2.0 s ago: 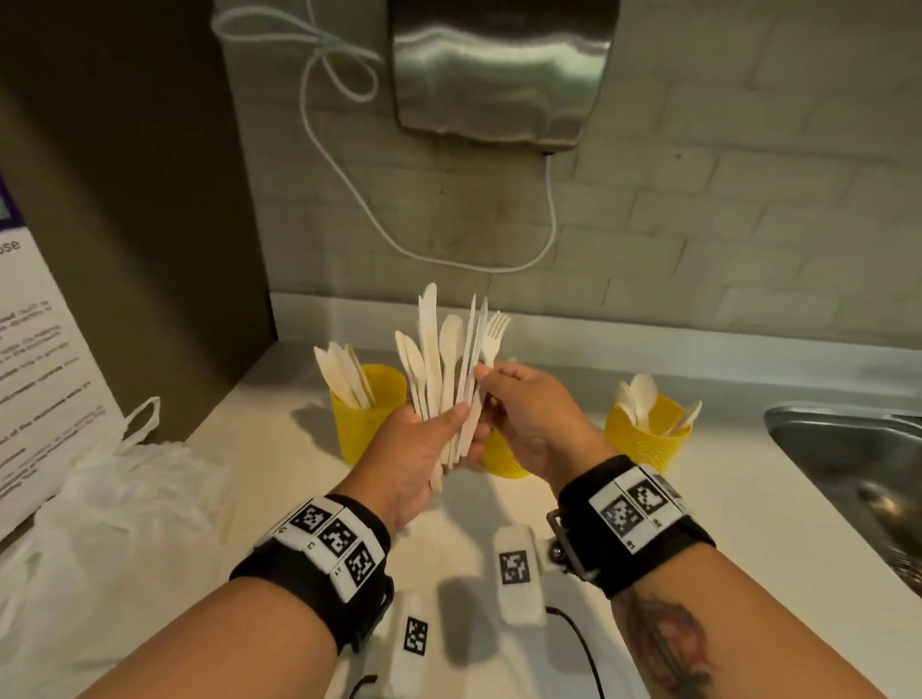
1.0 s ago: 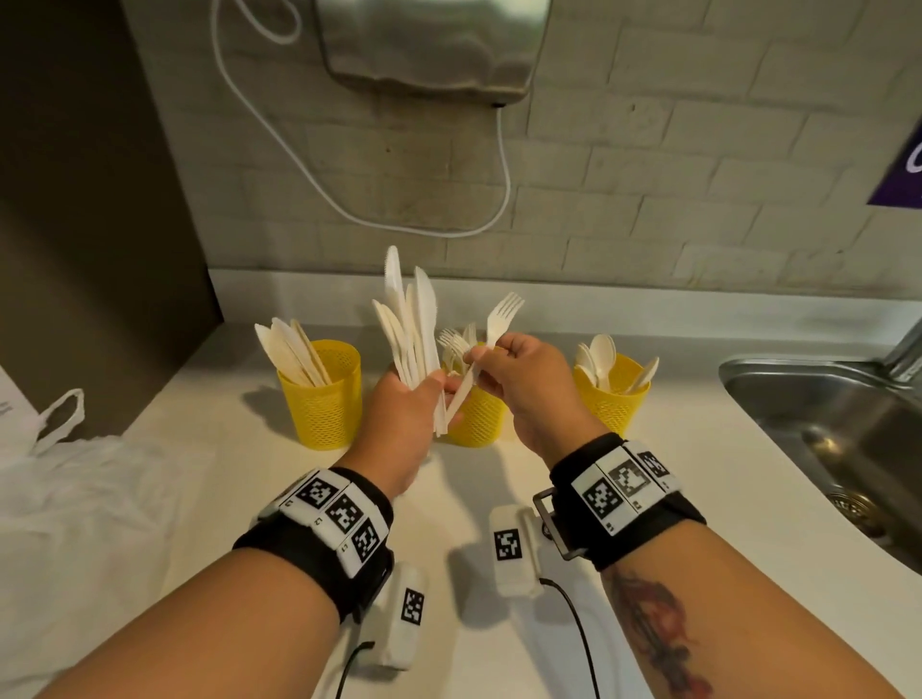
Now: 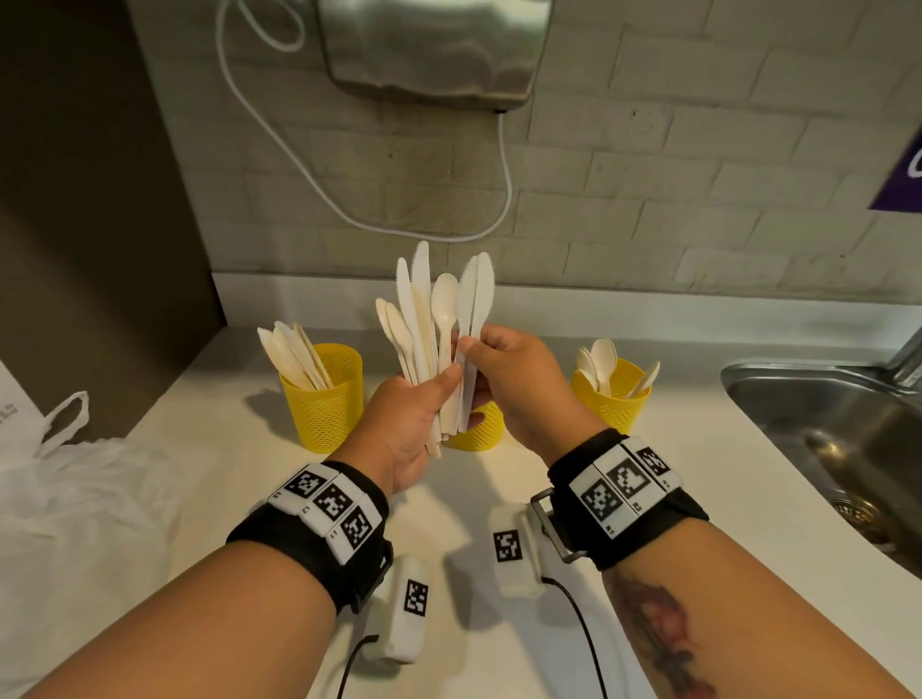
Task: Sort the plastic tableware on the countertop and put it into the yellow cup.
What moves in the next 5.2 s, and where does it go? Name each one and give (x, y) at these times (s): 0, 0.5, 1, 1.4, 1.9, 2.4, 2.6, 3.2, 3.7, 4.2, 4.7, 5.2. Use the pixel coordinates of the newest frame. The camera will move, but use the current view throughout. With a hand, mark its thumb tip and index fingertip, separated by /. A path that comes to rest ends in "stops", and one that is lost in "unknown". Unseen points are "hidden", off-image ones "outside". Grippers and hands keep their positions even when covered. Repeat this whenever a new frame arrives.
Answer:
bunch of white plastic cutlery: (429, 339) (408, 339) (445, 371) (439, 369) (447, 360) (411, 329) (403, 333) (397, 338) (331, 348) (250, 352) (257, 345) (466, 292)
bunch of white plastic knives: (473, 324) (524, 308) (486, 307) (491, 308) (500, 303) (450, 324) (443, 324) (432, 308) (422, 284) (354, 263) (303, 354) (303, 354)
left hand: (460, 365)/(467, 351) (444, 363)/(458, 372) (473, 420)/(478, 434) (479, 419)/(479, 426) (476, 401)/(472, 400) (435, 363)/(443, 337) (435, 379)/(435, 352) (441, 376)/(423, 367) (356, 344)/(370, 359) (282, 354)/(290, 366) (306, 367)/(292, 351) (432, 350)/(437, 344)
right hand: (466, 342)/(449, 355) (512, 311)/(500, 305) (483, 307)/(447, 320) (459, 323)/(439, 328) (469, 321)/(460, 328) (410, 362)/(420, 360) (413, 368)/(411, 365) (412, 342)/(421, 351) (399, 293)/(397, 289) (319, 279)/(328, 293) (319, 349)/(329, 317) (420, 296)/(403, 323)

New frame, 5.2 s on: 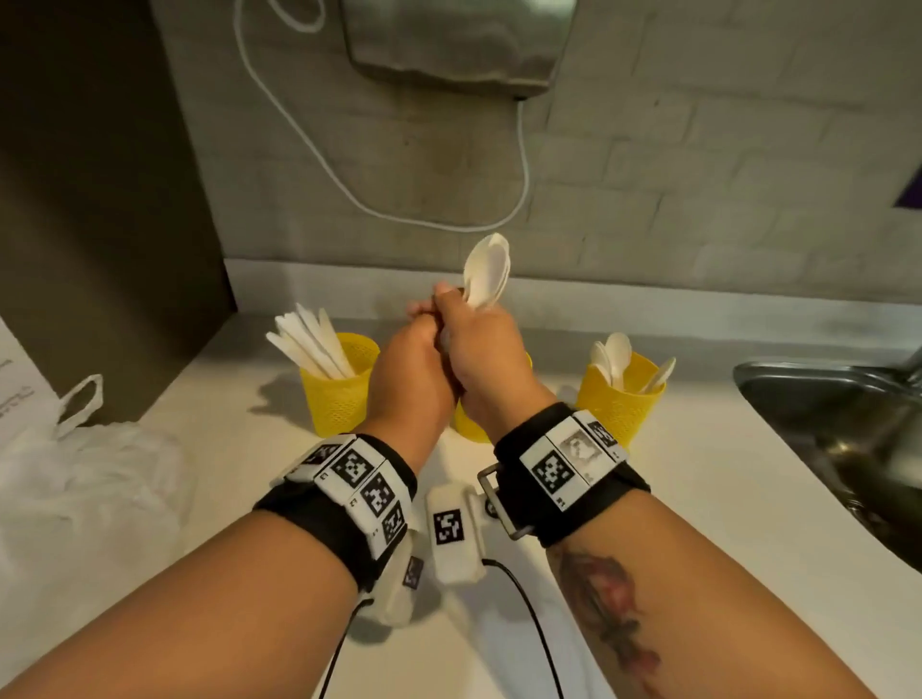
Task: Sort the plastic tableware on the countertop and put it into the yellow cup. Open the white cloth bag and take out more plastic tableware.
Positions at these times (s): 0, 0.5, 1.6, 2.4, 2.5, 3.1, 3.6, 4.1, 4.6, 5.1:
white cloth bag: (57, 543) (57, 543) (57, 543) (57, 543) (57, 543) (100, 556) (85, 533) (205, 504) (459, 520) (450, 534)

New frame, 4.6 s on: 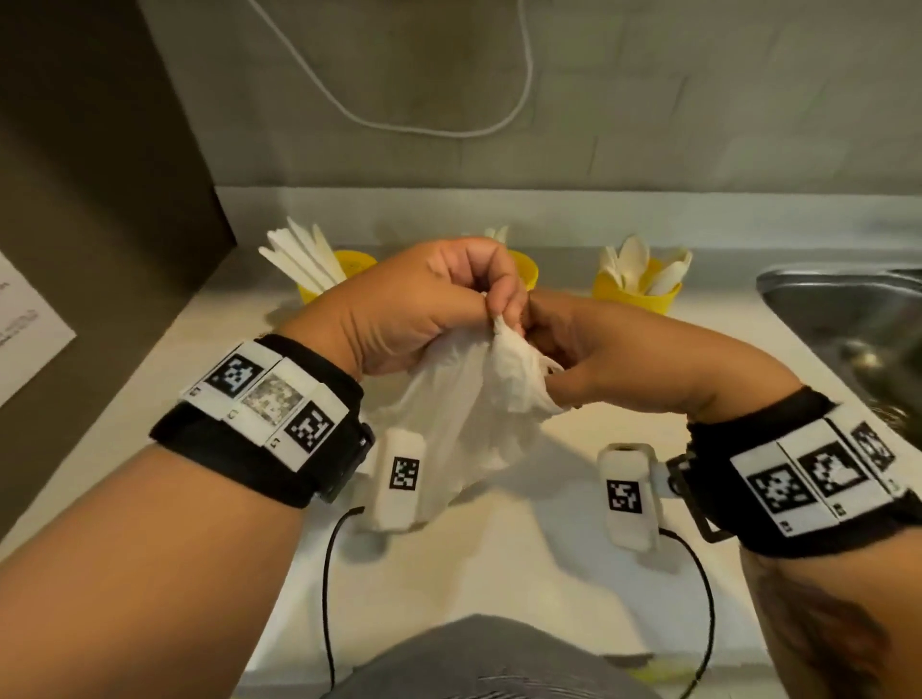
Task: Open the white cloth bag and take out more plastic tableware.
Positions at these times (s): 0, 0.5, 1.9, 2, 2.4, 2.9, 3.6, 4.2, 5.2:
white cloth bag: (461, 411) (457, 436) (448, 403) (450, 407) (429, 444) (433, 467) (448, 491) (446, 454) (420, 465)
left hand: (496, 340)/(503, 315) (421, 359)/(452, 358) (372, 307)/(385, 313) (362, 318)/(377, 319) (319, 370)/(347, 343) (424, 401)/(432, 389) (412, 475)/(426, 387) (409, 399)/(448, 368) (351, 494)/(386, 383)
right hand: (534, 393)/(512, 356) (527, 354)/(543, 365) (575, 306)/(554, 295) (585, 297)/(552, 309) (544, 438)/(535, 413) (453, 426)/(447, 388) (471, 402)/(439, 395) (516, 422)/(491, 371) (435, 451)/(435, 404)

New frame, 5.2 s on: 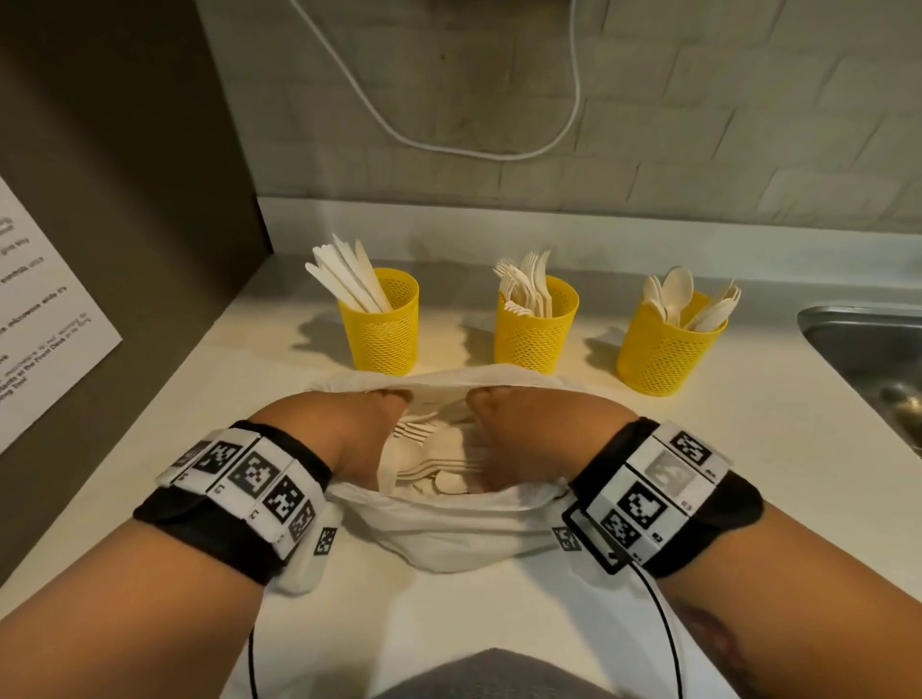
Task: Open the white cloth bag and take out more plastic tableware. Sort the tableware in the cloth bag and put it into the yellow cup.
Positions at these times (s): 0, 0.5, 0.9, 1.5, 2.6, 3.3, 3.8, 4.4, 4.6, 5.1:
white cloth bag: (449, 490) (450, 495) (461, 491) (491, 461) stops
bunch of plastic forks and spoons: hidden (429, 445) (471, 383) (556, 161) (461, 228) (487, 279) (525, 289) (537, 270) (544, 269) (532, 269)
bunch of white plastic spoons: hidden hidden hidden hidden hidden (537, 266) (606, 296) (856, 195) (820, 211) (749, 264)
left hand: (382, 518)/(419, 403) (377, 513)/(404, 403) (395, 482)/(412, 418) (496, 236)/(553, 239) (524, 263)/(484, 243) (524, 289)/(510, 293) (540, 318)/(523, 307) (550, 285)/(553, 300) (556, 287)/(561, 302) (548, 285)/(550, 299)
right hand: (470, 479)/(470, 429) (471, 448)/(464, 424) (511, 421)/(512, 416) (484, 236)/(479, 192) (478, 365)/(447, 296) (513, 288)/(500, 303) (531, 296)/(514, 300) (731, 209)/(744, 181) (737, 211)/(747, 194) (685, 241)/(744, 194)

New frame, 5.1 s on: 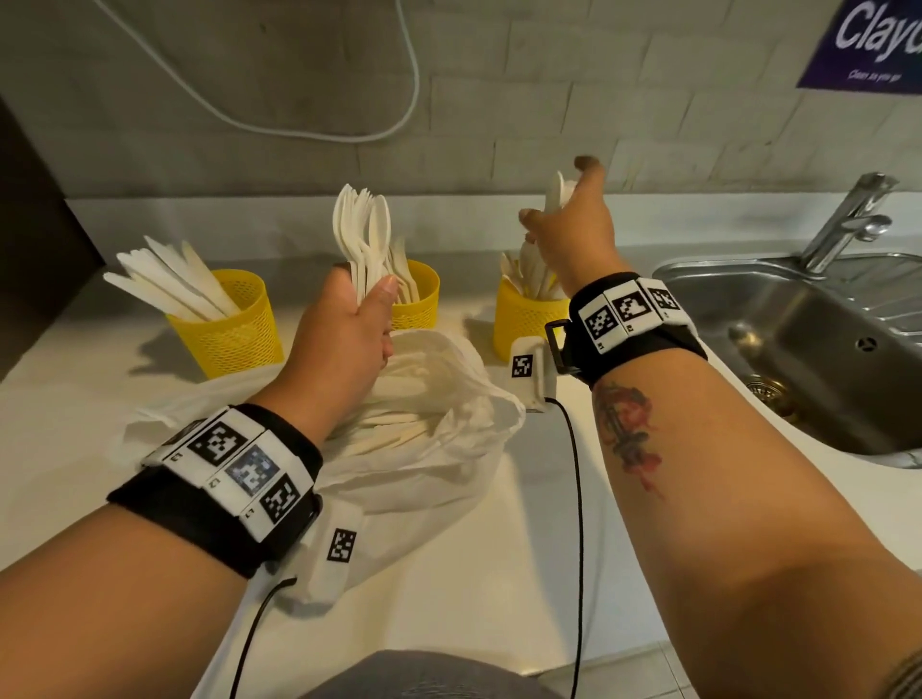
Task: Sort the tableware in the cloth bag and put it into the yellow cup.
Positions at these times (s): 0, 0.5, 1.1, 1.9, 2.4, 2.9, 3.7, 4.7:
white cloth bag: (396, 447) (396, 447) (396, 447) (396, 447) (396, 447) (396, 447) (378, 466) (370, 485)
bunch of plastic forks and spoons: (363, 255) (369, 258) (302, 267) (291, 256) (336, 259) (353, 229) (386, 264) (386, 264)
bunch of white plastic spoons: (550, 231) (512, 260) stops
white plastic spoon: hidden hidden (350, 245) (552, 247) hidden hidden hidden hidden
left hand: (387, 270)/(392, 285) (377, 270)/(393, 289) (329, 285)/(343, 268) (296, 296)/(319, 283) (346, 302)/(353, 281) (344, 325)/(332, 311) (306, 535)/(313, 464) (256, 549)/(306, 416)
right hand: (528, 214)/(574, 164) (484, 261)/(534, 194) (336, 256)/(339, 278) (547, 257)/(561, 253) (452, 210)/(477, 176) (329, 219)/(331, 236) (396, 309)/(440, 226) (366, 473)/(372, 434)

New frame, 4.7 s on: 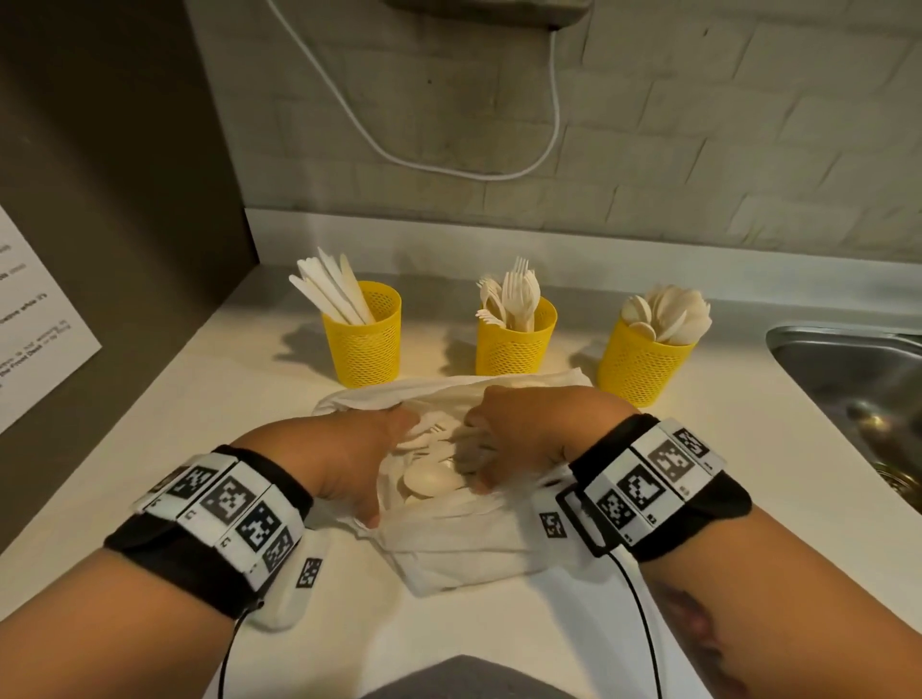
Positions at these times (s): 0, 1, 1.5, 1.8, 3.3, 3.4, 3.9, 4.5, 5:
white cloth bag: (458, 497) (441, 484) (440, 472) (442, 466) (458, 472) stops
bunch of plastic knives, spoons and forks: (436, 468) (466, 433) (469, 432) (490, 388) (490, 267) (490, 273) (485, 283) (522, 269) (434, 279)
left hand: (369, 534)/(420, 422) (340, 535)/(400, 407) (375, 463)/(376, 456) (345, 495)/(380, 460) (441, 281)/(501, 297) (439, 284)/(494, 300) (513, 298)/(496, 284) (400, 245)/(501, 309) (481, 321)/(476, 325)
right hand: (475, 485)/(480, 450) (467, 473)/(457, 442) (476, 467)/(461, 446) (480, 438)/(469, 410) (435, 303)/(442, 262) (435, 315)/(442, 274) (445, 347)/(425, 315) (439, 319)/(444, 315) (412, 389)/(406, 376)

